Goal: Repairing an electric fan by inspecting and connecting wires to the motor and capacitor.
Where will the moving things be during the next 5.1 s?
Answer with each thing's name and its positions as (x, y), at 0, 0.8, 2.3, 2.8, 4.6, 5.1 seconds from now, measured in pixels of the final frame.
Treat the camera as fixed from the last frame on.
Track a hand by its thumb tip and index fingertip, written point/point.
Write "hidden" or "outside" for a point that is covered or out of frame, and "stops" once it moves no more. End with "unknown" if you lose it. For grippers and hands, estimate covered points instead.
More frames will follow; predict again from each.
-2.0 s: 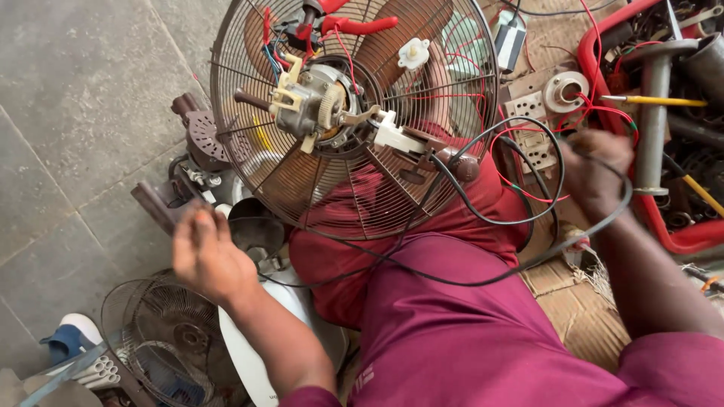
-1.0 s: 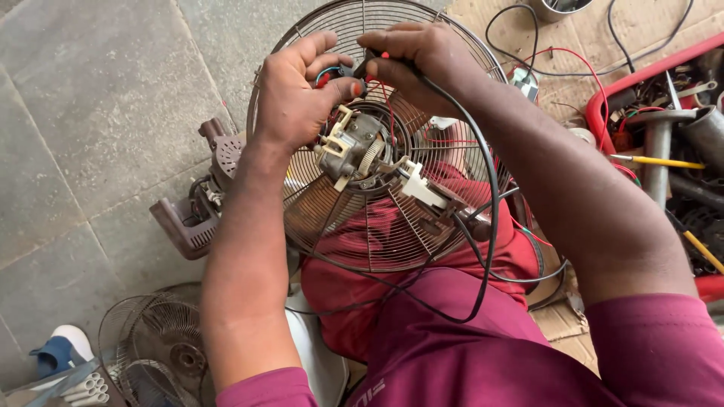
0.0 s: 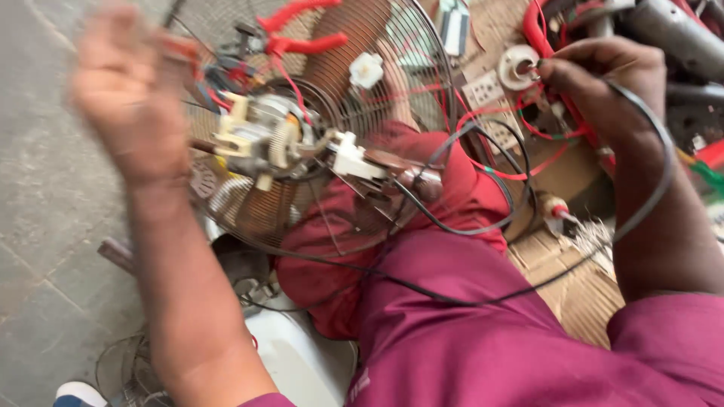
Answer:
brown electric fan with wire guard and exposed motor: (300, 124) (300, 124) (304, 124) (304, 123) (312, 102) (312, 102)
black power cord with plug: hidden (498, 266) (421, 199) (406, 195) (465, 241) (455, 267)
left hand: (176, 45)/(136, 13) (183, 257)/(174, 251) (265, 69)/(237, 50) (270, 68)/(241, 43) unknown
right hand: (546, 63)/(550, 58) (509, 147)/(514, 136) (265, 39)/(252, 9) (252, 23)/(262, 25) (508, 135)/(510, 126) (521, 125)/(527, 114)

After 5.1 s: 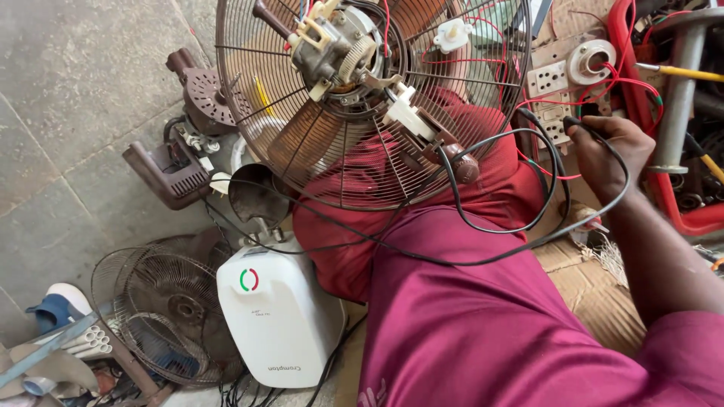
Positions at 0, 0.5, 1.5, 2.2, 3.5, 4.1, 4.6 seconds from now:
brown electric fan with wire guard and exposed motor: (362, 59) (362, 59) (334, 97) (288, 115) (273, 112) (273, 123) (275, 112)
red-handled pliers: hidden (368, 23) (368, 23) outside outside stops
black power cord with plug: (520, 249) (471, 181) stops
round black ribbed fan base: hidden hidden hidden (380, 59) (380, 59) (389, 28) outside
right hand: (574, 130)/(584, 119) (597, 183)/(590, 170) (506, 8)/(475, 30) (367, 52)/(366, 12) (484, 18)/outside (430, 1)/(426, 15) outside

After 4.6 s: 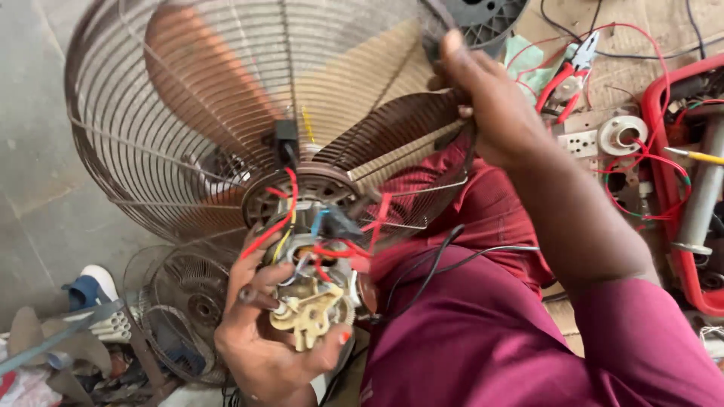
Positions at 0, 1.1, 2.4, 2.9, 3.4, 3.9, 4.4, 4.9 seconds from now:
brown electric fan with wire guard and exposed motor: (288, 170) (315, 116) (319, 114) (315, 115) (328, 114) (330, 115) (320, 126) (323, 112)
left hand: (342, 333)/(293, 272) (290, 220)/(293, 184) (300, 209)/(307, 189) (319, 201)/(270, 172) (320, 170)/(343, 165) (326, 172)/(346, 159) (344, 173)/(357, 160) (355, 181)/(370, 167)
right hand: (472, 39)/(444, 67) (510, 49)/(489, 60) (520, 31)/(502, 26) (498, 26)/(493, 4) (480, 20)/(484, 16) (480, 8)/outside (520, 157)/(526, 147) outside

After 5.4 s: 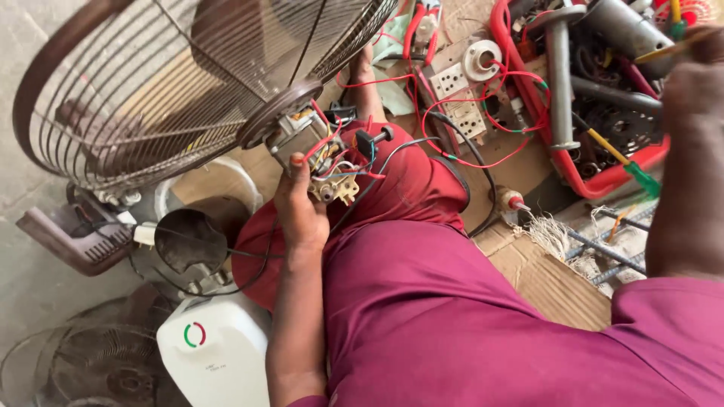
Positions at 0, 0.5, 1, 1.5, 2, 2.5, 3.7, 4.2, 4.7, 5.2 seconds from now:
brown electric fan with wire guard and exposed motor: (232, 90) (243, 77) (214, 65) (264, 58) (259, 57) (262, 61) (259, 46) (273, 61) (268, 100) (268, 100)
green-handled screwdriver with black-taped yellow shaft: (611, 150) (611, 150) (611, 150) (611, 150) (608, 134) (583, 149) (609, 157) (628, 130) (654, 92) (490, 114)
long yellow-sleeved screwdriver shaft: (662, 52) (645, 59) (627, 67) (611, 74) (601, 68) stops
left hand: (294, 160)/(305, 149) (302, 170)/(309, 162) (323, 187)/(287, 151) (357, 176)/(313, 140) (350, 164)/(316, 140) (358, 166)/(325, 144) (357, 160)/(313, 131) (366, 169)/(338, 147) (342, 215)/(291, 184) (419, 215)/(417, 184)

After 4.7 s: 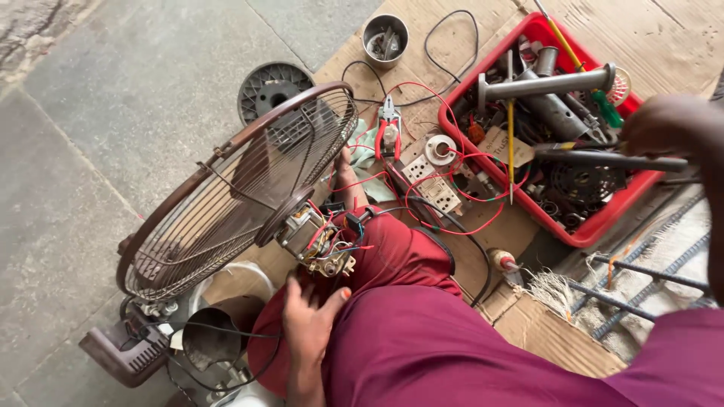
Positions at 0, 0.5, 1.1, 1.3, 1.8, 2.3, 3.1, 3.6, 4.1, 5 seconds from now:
brown electric fan with wire guard and exposed motor: (255, 198) (255, 198) (255, 198) (255, 198) (255, 198) (255, 198) (255, 198) (239, 212) (238, 209) (240, 216)
green-handled screwdriver with black-taped yellow shaft: (588, 146) (391, 199) (308, 287) (286, 315) (268, 323) (286, 336) (196, 330) (228, 288) (216, 243) (214, 253)
left hand: (342, 292)/(297, 269) (389, 281)/(389, 255) (296, 305)/(281, 280) (308, 310)/(292, 284) (314, 303)/(297, 281) (329, 345)/(308, 304) (343, 290)/(314, 289) (322, 243)/(310, 234) (317, 222)/(302, 217) (324, 236)/(307, 226)
right hand: (627, 156)/(631, 152) (411, 157)/(398, 150) (457, 211)/(438, 199) (461, 211)/(439, 200) (461, 211)/(438, 209) (454, 253)/(433, 251) (412, 208)/(399, 187) (333, 231)/(320, 210) (303, 175)/(301, 168) (283, 214)/(278, 195)

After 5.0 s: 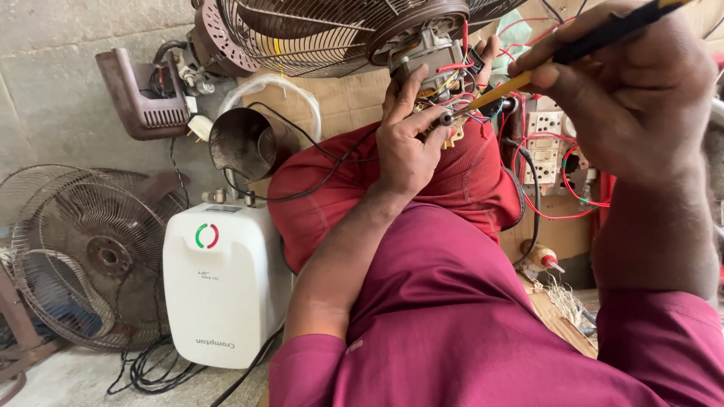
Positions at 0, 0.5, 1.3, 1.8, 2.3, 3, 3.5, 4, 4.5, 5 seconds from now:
brown electric fan with wire guard and exposed motor: (402, 34) (401, 34) (399, 30) (403, 30) (404, 33) (404, 33) (404, 33) (404, 33) (405, 35) (429, 32)
green-handled screwdriver with black-taped yellow shaft: (588, 45) (566, 32) (588, 41) (596, 46) (644, 41) (655, 42) (599, 39) (613, 28) (651, 41) (648, 199)
left hand: (451, 128)/(452, 103) (452, 126)/(451, 105) (450, 124)/(451, 104) (450, 127)/(452, 108) (467, 117)/(460, 107) (459, 90)/(467, 71) (247, 240)/(239, 227) (418, 130)/(422, 124) (484, 93)/(493, 55) (456, 85)/(455, 94)
right hand: (543, 71)/(561, 43) (537, 72)/(564, 53) (527, 83)/(555, 9) (523, 84)/(541, 49) (602, 55)/(622, 33) (584, 56)/(612, 38) (565, 63)/(593, 13) (572, 62)/(607, 22) (602, 65)/(646, 23) (583, 202)/(566, 183)

